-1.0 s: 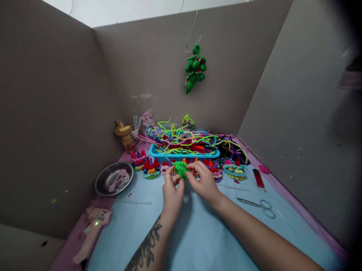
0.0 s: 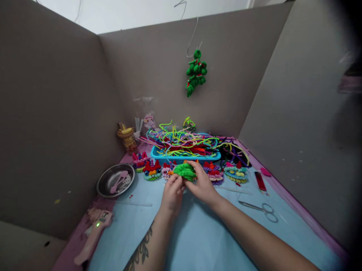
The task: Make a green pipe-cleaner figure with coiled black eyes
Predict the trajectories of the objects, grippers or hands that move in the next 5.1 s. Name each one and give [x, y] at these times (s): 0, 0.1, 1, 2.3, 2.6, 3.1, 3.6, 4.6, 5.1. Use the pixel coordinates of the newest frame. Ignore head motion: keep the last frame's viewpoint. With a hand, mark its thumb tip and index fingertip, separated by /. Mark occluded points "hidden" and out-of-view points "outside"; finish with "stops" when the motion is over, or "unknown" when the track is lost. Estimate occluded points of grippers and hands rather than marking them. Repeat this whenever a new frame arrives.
green woven pipe-cleaner figure: [184, 172] [186, 172] [192, 176] [186, 187] [186, 189] [187, 189] [187, 190] [176, 177] [187, 174]
left hand: [182, 177]/[184, 175] [184, 178]/[187, 178] [187, 185]/[188, 179] [180, 181]/[181, 179] [180, 181]/[183, 180] [180, 181]/[183, 180] [181, 182]/[184, 183] [172, 177]/[168, 174] [187, 185]/[179, 172]
right hand: [186, 179]/[186, 163] [189, 179]/[189, 162] [195, 180]/[191, 165] [187, 178]/[185, 177] [188, 179]/[185, 180] [189, 180]/[187, 179] [188, 180]/[185, 181] [179, 189]/[183, 164] [189, 180]/[190, 166]

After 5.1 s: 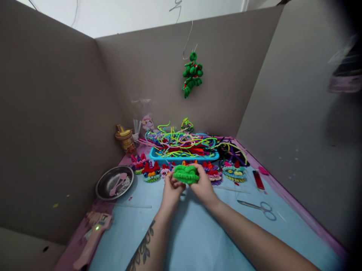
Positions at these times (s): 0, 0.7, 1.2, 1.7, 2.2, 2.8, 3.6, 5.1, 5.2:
green woven pipe-cleaner figure: [186, 175] [194, 177] [189, 179] [192, 179] [192, 179] [194, 180] stops
left hand: [186, 185]/[178, 173] [193, 184]/[193, 176] [194, 187]/[189, 181] [200, 193]/[196, 183] [200, 190]/[196, 183] [201, 190]/[197, 182] [202, 191]/[197, 181] [190, 182]/[194, 181] [190, 183]/[195, 181]
right hand: [188, 181]/[189, 167] [201, 189]/[200, 168] [202, 188]/[199, 183] [201, 188]/[197, 186] [203, 186]/[200, 185] [204, 184]/[203, 182] [205, 186]/[205, 179] [205, 185]/[203, 184] [205, 185]/[203, 184]

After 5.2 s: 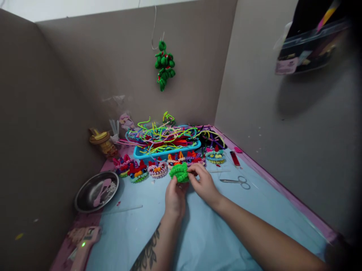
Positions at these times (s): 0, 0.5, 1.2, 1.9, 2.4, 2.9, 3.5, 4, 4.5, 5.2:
green woven pipe-cleaner figure: [180, 173] [178, 169] [179, 169] [182, 168] [183, 169] [188, 169] [189, 183] [186, 178] [186, 179] [187, 181]
left hand: [177, 175]/[181, 173] [182, 176]/[179, 171] [180, 176]/[177, 169] [181, 177]/[180, 172] [183, 178]/[183, 176] [181, 177]/[172, 167] [181, 178]/[184, 170] [178, 178]/[178, 167] [179, 178]/[177, 169] [181, 179]/[179, 169]
right hand: [191, 174]/[188, 173] [193, 175]/[191, 166] [192, 173]/[195, 164] [189, 174]/[190, 165] [189, 173]/[190, 166] [196, 168]/[195, 161] [194, 173]/[194, 167] [192, 174]/[190, 169] [191, 173]/[190, 171] [192, 171]/[194, 175]

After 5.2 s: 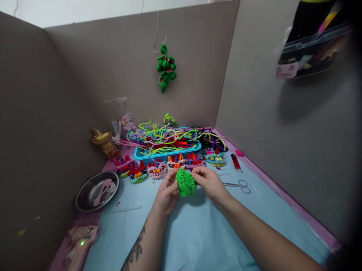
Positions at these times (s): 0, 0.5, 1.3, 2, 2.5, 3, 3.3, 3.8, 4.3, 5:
green woven pipe-cleaner figure: [186, 183] [187, 187] [183, 181] [183, 180] [177, 196] [176, 192] [177, 192] [175, 192] stops
left hand: [179, 181]/[178, 171] [179, 183]/[180, 173] [177, 179]/[176, 170] [175, 178]/[177, 170] [164, 179]/[164, 175] [167, 195]/[168, 182] [169, 192]/[169, 188] [173, 208]/[175, 181] [169, 187]/[169, 177] [140, 169]/[148, 174]
right hand: [190, 173]/[193, 178] [191, 178]/[190, 182] [189, 174]/[190, 173] [189, 174]/[191, 174] [190, 190]/[188, 188] [187, 185]/[181, 178] [186, 185]/[183, 184] [185, 198]/[177, 184] [190, 193]/[177, 178] [192, 190]/[179, 176]

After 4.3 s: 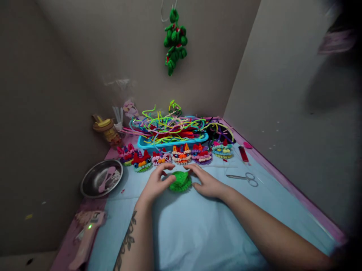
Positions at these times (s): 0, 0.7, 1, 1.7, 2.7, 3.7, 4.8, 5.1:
left hand: [175, 177]/[175, 168] [145, 159]/[153, 164] [146, 163]/[146, 158] [143, 163]/[144, 160] [144, 163]/[146, 160] [143, 162]/[146, 159] [147, 162]/[151, 161] [160, 165]/[162, 160]
right hand: [196, 184]/[183, 168] [198, 180]/[185, 167] [192, 169]/[187, 168] [155, 142]/[157, 145] [183, 123]/[182, 125] [212, 133]/[208, 133] unknown

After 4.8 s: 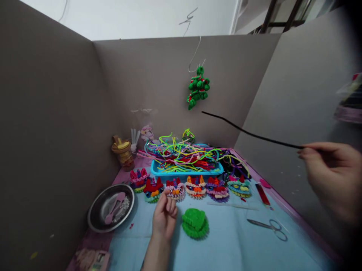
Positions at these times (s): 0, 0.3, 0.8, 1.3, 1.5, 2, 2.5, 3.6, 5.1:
black pipe cleaner: hidden [166, 208] [151, 208] [152, 209] [153, 209] [151, 210] [152, 213] [149, 207] [183, 267]
blue pipe cleaner: hidden hidden hidden [200, 134] [204, 154] [195, 176] [183, 206] [188, 195] hidden
left hand: [166, 194]/[169, 193] [181, 201]/[181, 193] [173, 196]/[174, 196] [176, 199]/[175, 195] [177, 200]/[176, 194] [174, 198]/[172, 191] [174, 199]/[172, 195] [162, 205]/[160, 202] outside

